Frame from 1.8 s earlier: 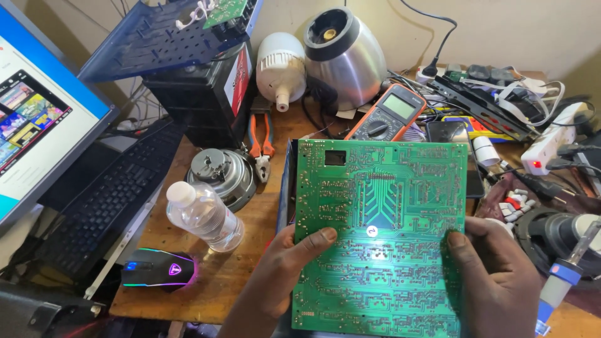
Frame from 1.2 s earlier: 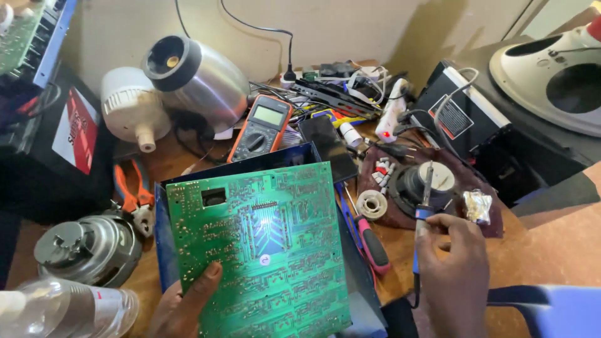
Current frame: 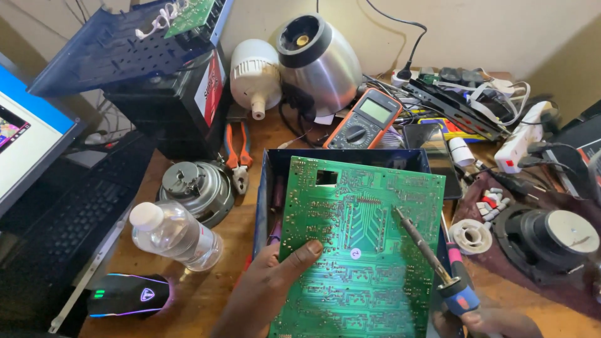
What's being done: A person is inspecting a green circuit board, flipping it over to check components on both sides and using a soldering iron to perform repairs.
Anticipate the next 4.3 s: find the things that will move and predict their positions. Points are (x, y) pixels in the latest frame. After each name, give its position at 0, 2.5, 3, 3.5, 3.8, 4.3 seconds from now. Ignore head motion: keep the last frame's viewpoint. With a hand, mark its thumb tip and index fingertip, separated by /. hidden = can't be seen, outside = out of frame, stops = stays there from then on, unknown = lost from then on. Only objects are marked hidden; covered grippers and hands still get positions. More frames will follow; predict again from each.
blue-handled soldering iron: (457, 293) (448, 297) (448, 295) (453, 303) (445, 300) (441, 303)
left hand: (317, 241)/(293, 237) (314, 245)/(328, 245) stops
right hand: (490, 331)/(483, 313) (450, 323)/(444, 318) (465, 330)/(452, 317) (456, 329)/(445, 334) (447, 325)/(446, 327) (439, 330)/(438, 336)

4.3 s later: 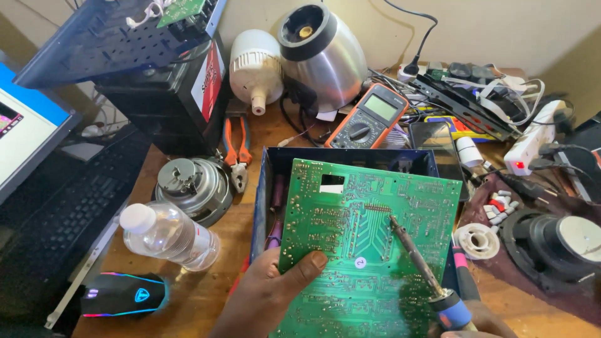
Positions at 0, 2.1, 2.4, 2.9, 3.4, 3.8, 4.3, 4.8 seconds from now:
large green mixer circuit board: (365, 258) (368, 257) (365, 259) (346, 257) (340, 250) (355, 256) stops
blue-handled soldering iron: (448, 306) hidden (462, 305) outside (560, 282) stops
left hand: (320, 251)/(328, 246) (324, 251)/(334, 248) (322, 250)/(334, 243) (289, 283)/(300, 246) (285, 282)/(293, 239) (301, 247)/(304, 235) (316, 270)/(322, 245) (324, 282)/(326, 251)

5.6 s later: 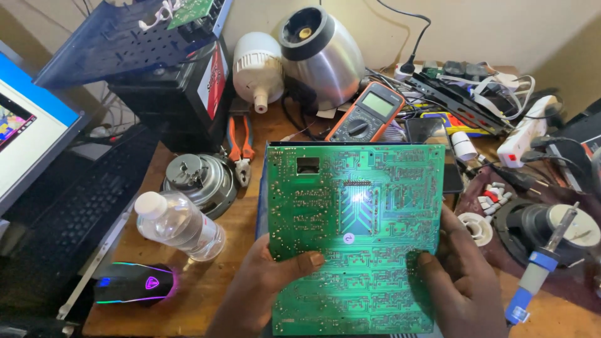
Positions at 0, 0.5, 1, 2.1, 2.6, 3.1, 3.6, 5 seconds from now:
large green mixer circuit board: (354, 238) (360, 238) (360, 239) (365, 238) (366, 240) (366, 240) (367, 239) (368, 233)
left hand: (321, 255)/(324, 231) (316, 259)/(325, 235) (311, 260)/(323, 234) (314, 253)/(328, 227) (312, 255)/(329, 229) (312, 256)/(329, 228) (316, 256)/(329, 230) (287, 251)/(327, 222)
right hand: (424, 254)/(435, 202) (423, 256)/(432, 202) (424, 256)/(432, 202) (428, 257)/(440, 202) (431, 259)/(447, 205) (431, 259)/(440, 201) (430, 261)/(441, 200) (443, 246)/(455, 194)

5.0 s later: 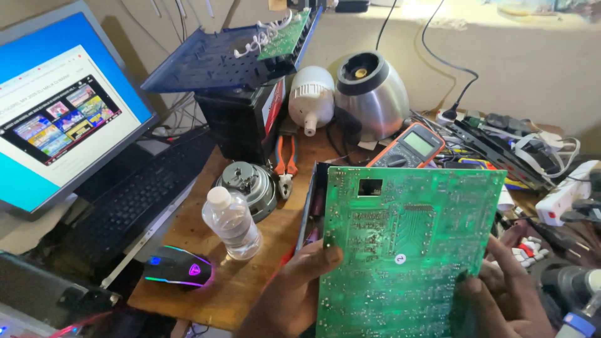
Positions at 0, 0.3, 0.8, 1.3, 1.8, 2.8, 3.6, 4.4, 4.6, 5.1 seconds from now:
large green mixer circuit board: (404, 255) (432, 206) (407, 242) (412, 241) (411, 243) (406, 250) (426, 210) (420, 200) (420, 198) (420, 194)
left hand: (337, 253)/(370, 237) (395, 304)/(396, 221) (406, 325)/(443, 290) (413, 301)/(446, 288) (406, 302)/(437, 286) (425, 314)/(439, 299) (340, 224)/(323, 178) (352, 186)/(350, 165) (342, 178)/(347, 164) (339, 173)/(345, 162)
right hand: (473, 281)/(489, 235) (503, 283)/(486, 253) (469, 309)/(451, 263) (479, 321)/(463, 270) (477, 321)/(456, 268) (465, 283)/(468, 274) (503, 268)/(503, 249) (473, 248)/(504, 221) (472, 247)/(510, 223) (479, 244)/(499, 222)

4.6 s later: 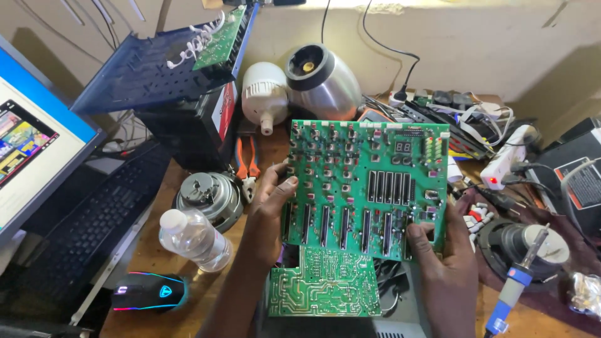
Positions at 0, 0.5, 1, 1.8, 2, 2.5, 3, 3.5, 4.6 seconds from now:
large green mixer circuit board: (366, 190) (366, 185) (356, 175) (359, 177) (356, 177) (356, 177) (356, 175) (353, 176) (353, 180)
left hand: (291, 182)/(297, 165) (288, 177)/(295, 163) (290, 178)/(291, 163) (291, 186)/(283, 166) stops
right hand: (414, 228)/(447, 200) (422, 224)/(439, 199) (389, 193)/(435, 146) (387, 187)/(439, 146) (386, 187)/(437, 145) (373, 196)/(437, 141) (383, 187)/(436, 140) (379, 181)/(435, 144) (403, 177)/(433, 144)

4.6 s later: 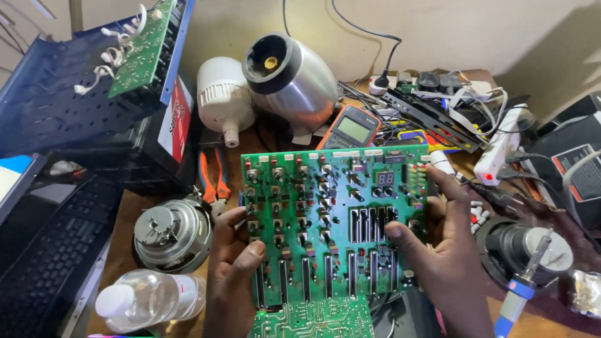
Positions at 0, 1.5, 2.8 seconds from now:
large green mixer circuit board: (334, 225) (355, 234) (332, 270)
left hand: (258, 247)/(252, 210) (270, 275)/(261, 242) (242, 288)/(257, 260)
right hand: (395, 222)/(429, 170) (406, 239)/(455, 180) outside/(401, 288)

